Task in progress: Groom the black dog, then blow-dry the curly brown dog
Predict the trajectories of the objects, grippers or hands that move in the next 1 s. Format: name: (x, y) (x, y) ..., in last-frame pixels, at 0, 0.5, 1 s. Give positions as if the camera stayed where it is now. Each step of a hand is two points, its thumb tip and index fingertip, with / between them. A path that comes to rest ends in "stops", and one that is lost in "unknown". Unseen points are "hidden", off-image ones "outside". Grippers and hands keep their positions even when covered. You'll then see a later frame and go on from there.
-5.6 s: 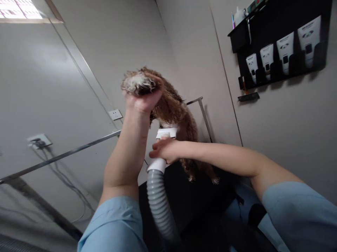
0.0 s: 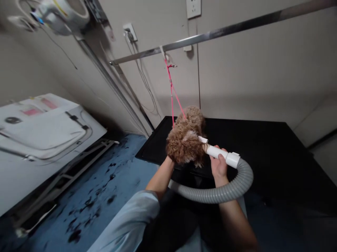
curly brown dog: hidden (182, 101) (178, 107)
white dryer brush nozzle with gray hose: (224, 156) (216, 143) (211, 134)
right hand: (218, 154)/(221, 150) (210, 142)/(213, 136) (202, 134)/(208, 129)

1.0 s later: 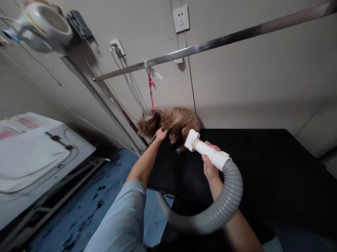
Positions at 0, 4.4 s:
curly brown dog: (173, 121) (142, 148)
white dryer brush nozzle with gray hose: (213, 155) (226, 151)
left hand: (168, 132)/(167, 129) (190, 158)/(188, 154)
right hand: (203, 156)/(209, 147) (215, 153)/(220, 143)

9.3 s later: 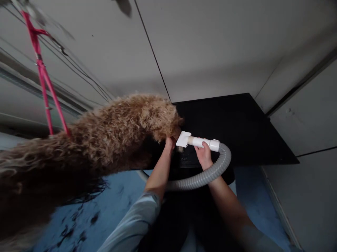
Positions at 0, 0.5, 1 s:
curly brown dog: (108, 137) (110, 134) (118, 129)
white dryer brush nozzle with gray hose: (206, 143) (210, 144) (218, 152)
left hand: (173, 130)/(177, 129) (176, 123)/(179, 122) (176, 134)/(180, 134)
right hand: (202, 142)/(204, 139) (205, 143)/(208, 139) (211, 151)/(213, 146)

